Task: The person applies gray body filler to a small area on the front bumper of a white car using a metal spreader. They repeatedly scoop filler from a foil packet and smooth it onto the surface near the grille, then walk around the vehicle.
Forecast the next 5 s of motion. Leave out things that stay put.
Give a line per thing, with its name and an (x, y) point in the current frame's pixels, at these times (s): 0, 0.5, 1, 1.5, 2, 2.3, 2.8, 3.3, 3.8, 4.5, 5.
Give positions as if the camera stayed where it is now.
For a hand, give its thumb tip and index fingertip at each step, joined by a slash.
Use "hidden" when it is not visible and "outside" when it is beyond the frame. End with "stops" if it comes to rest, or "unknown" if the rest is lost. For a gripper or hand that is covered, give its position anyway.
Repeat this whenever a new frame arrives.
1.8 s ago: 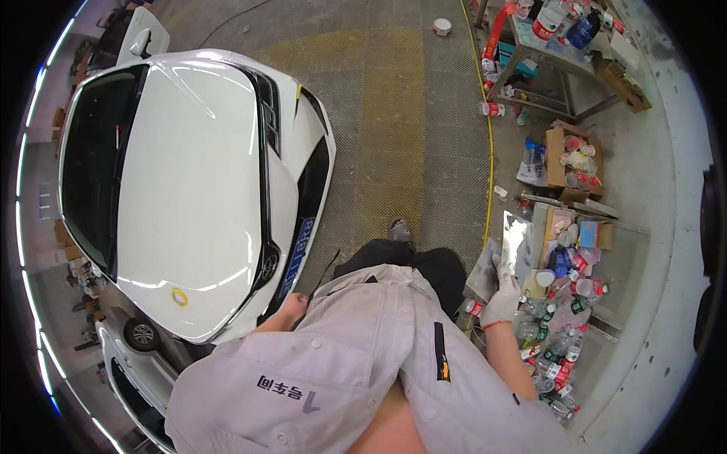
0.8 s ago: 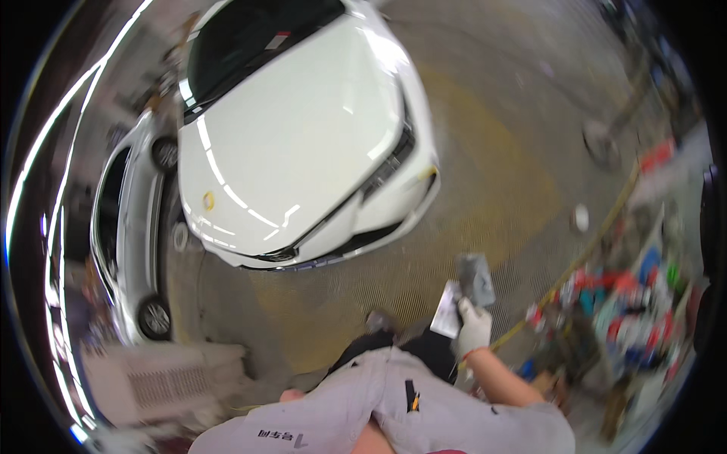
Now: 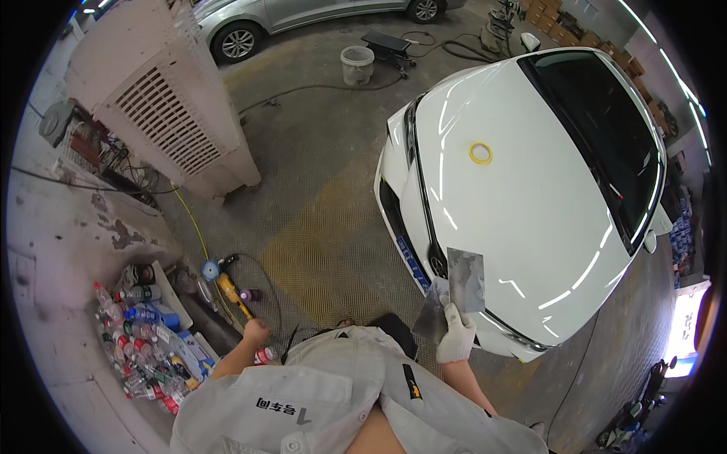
pair of metal filler spreaders: (459, 286) (425, 136) (381, 65) (424, 54) (453, 23) (471, 26) (510, 35) (530, 44) (550, 58) (562, 53) (570, 54)
left hand: (268, 329)/(265, 331) (257, 269)/(253, 266) (271, 177)/(267, 181) (312, 66)/(306, 68) (325, 73)/(322, 76) (350, 55)/(347, 57) (447, 28)/(445, 29) (443, 42)/(439, 41) (520, 38)/(518, 39) (506, 42)/(505, 43) (533, 42)/(532, 43)
right hand: (448, 306)/(441, 299) (422, 147)/(415, 147) (378, 70)/(376, 81) (419, 54)/(415, 58) (448, 23)/(446, 26) (468, 26)/(466, 27) (507, 34)/(504, 35) (527, 43)/(526, 46) (548, 57)/(546, 58) (561, 53)/(560, 54) (568, 52)/(567, 54)

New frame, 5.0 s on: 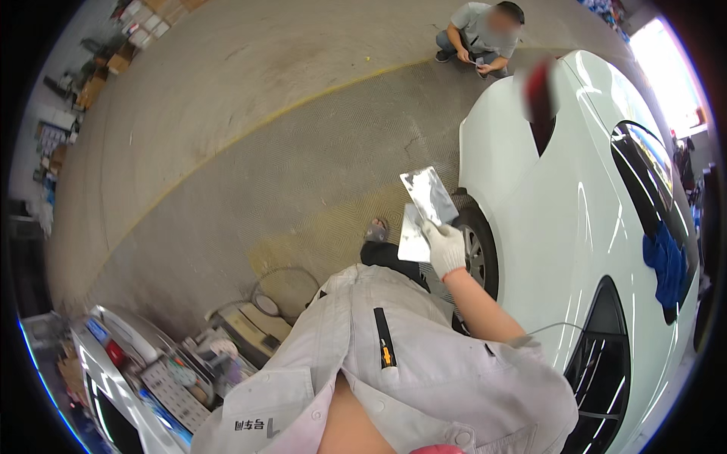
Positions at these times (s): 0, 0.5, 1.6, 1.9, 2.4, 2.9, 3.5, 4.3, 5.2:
pair of metal filler spreaders: (426, 204) (326, 58) (429, 13) (420, 22) (371, 13) (315, 32) (225, 72) (245, 92) (305, 65)
left hand: (304, 302)/(307, 302) (257, 238)/(259, 239) (279, 23)/(277, 27) outside/(320, 1) outside outside (373, 20)/(373, 16) outside outside
right hand: (422, 223)/(421, 232) (326, 65)/(325, 77) (423, 10)/(418, 14) (415, 17)/(413, 23) (369, 9)/(371, 15) (314, 28)/(319, 30) (230, 66)/(234, 67) (248, 86)/(251, 83) (303, 63)/(303, 60)

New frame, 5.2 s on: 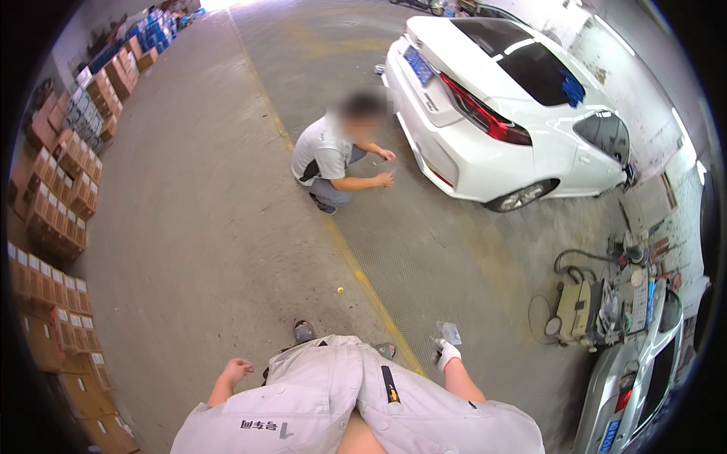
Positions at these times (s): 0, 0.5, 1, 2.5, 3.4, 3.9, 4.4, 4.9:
pair of metal filler spreaders: (448, 335) (415, 305) (441, 356) (597, 249) (406, 203) (286, 184) (244, 126) (251, 83)
left hand: (248, 365)/(251, 366) (226, 385)/(227, 389) (263, 317)/(265, 317) (361, 256)/(358, 258) (340, 387)/(341, 388) (291, 361)/(290, 364) (195, 279)/(197, 281) (199, 208)/(200, 211)
right hand: (440, 340)/(434, 341) (413, 313)/(407, 316) (438, 363)/(431, 363) (590, 254)/(586, 251) (412, 219)/(408, 224) (291, 193)/(300, 207) (243, 131)/(246, 143) (250, 83)/(251, 94)

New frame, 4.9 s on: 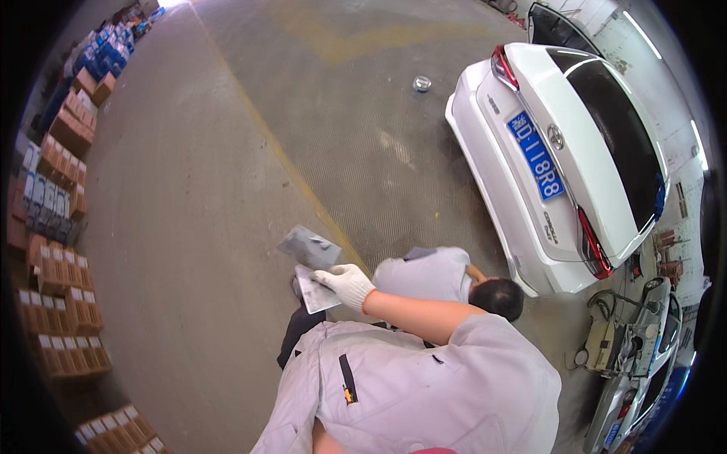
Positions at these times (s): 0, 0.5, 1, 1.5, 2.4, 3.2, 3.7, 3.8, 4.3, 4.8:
pair of metal filler spreaders: (311, 257) (351, 157) (386, 93) (397, 135) (263, 257) (323, 424) outside outside outside (557, 435)
left hand: (281, 396)/(284, 398) (197, 203)/(199, 203) (220, 183)/(220, 187) (282, 81)/(279, 84) (311, 116)/(308, 119) (353, 238)/(351, 232) (400, 374)/(402, 370) (408, 372)/(411, 368) (453, 360)/(450, 356) (540, 357)/(534, 352)
right hand: (315, 271)/(321, 281) (346, 167)/(341, 173) (381, 101)/(374, 104) (392, 139)/(386, 141) (249, 255)/(251, 246) (309, 418)/(311, 409) outside outside outside (553, 440)/(550, 437)

